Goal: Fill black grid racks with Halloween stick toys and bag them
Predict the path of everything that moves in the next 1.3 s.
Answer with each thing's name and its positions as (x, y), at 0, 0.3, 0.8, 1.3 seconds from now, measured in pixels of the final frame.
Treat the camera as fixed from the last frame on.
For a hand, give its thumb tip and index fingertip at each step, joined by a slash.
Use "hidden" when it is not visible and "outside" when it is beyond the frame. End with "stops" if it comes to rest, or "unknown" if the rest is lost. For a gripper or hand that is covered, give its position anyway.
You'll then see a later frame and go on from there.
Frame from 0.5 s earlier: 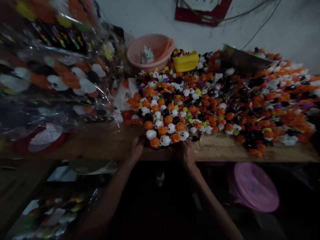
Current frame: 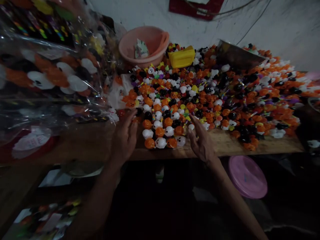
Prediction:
left hand: (139, 124)/(140, 113) (146, 113)/(149, 108) (145, 120)/(148, 115) (162, 117)/(161, 104)
right hand: (188, 132)/(186, 118) (159, 114)/(155, 111) (148, 119)/(155, 124) (162, 117)/(160, 101)

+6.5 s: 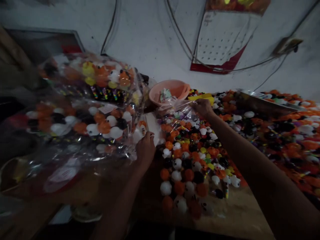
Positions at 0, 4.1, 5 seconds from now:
clear plastic bag: (178, 113) (219, 125) (192, 122)
left hand: (151, 138)/(154, 136) (203, 117)/(198, 122) unknown
right hand: (192, 104)/(193, 107) (234, 130)/(235, 130) (229, 123)/(226, 126)

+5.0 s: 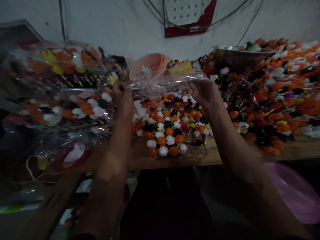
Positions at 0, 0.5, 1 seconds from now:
clear plastic bag: (162, 85) (153, 79) (162, 105)
right hand: (192, 76)/(192, 80) (179, 87)/(182, 92) unknown

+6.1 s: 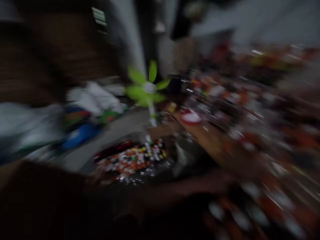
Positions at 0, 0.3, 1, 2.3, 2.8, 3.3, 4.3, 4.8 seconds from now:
black grid rack filled with Halloween stick toys: hidden (258, 233) (277, 233) (277, 226) (265, 234) outside (300, 188) (309, 192)
clear plastic bag: hidden (300, 190) (302, 194) (277, 201) (250, 218) (281, 236) (297, 187) (303, 191)

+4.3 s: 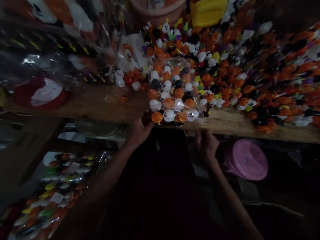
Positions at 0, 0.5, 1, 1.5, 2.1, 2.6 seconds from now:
black grid rack filled with Halloween stick toys: (172, 95) (175, 96) (175, 92) (171, 93) (173, 93) (176, 87)
left hand: (152, 120)/(150, 113) (155, 118)/(160, 115) (148, 113)/(150, 113) (153, 112)/(157, 103) (157, 112)/(162, 107) (165, 127)/(160, 107)
right hand: (196, 133)/(195, 136) (166, 126)/(160, 126) (163, 119)/(159, 120) (193, 121)/(195, 115) (192, 125)/(191, 124) (206, 128)/(202, 127)

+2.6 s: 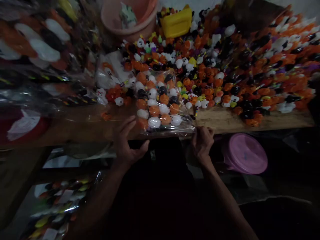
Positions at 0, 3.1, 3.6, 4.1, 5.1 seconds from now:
clear plastic bag: (160, 105) (104, 101) stops
right hand: (193, 130)/(189, 130) (57, 150)/(48, 152) (26, 117)/(28, 117) unknown

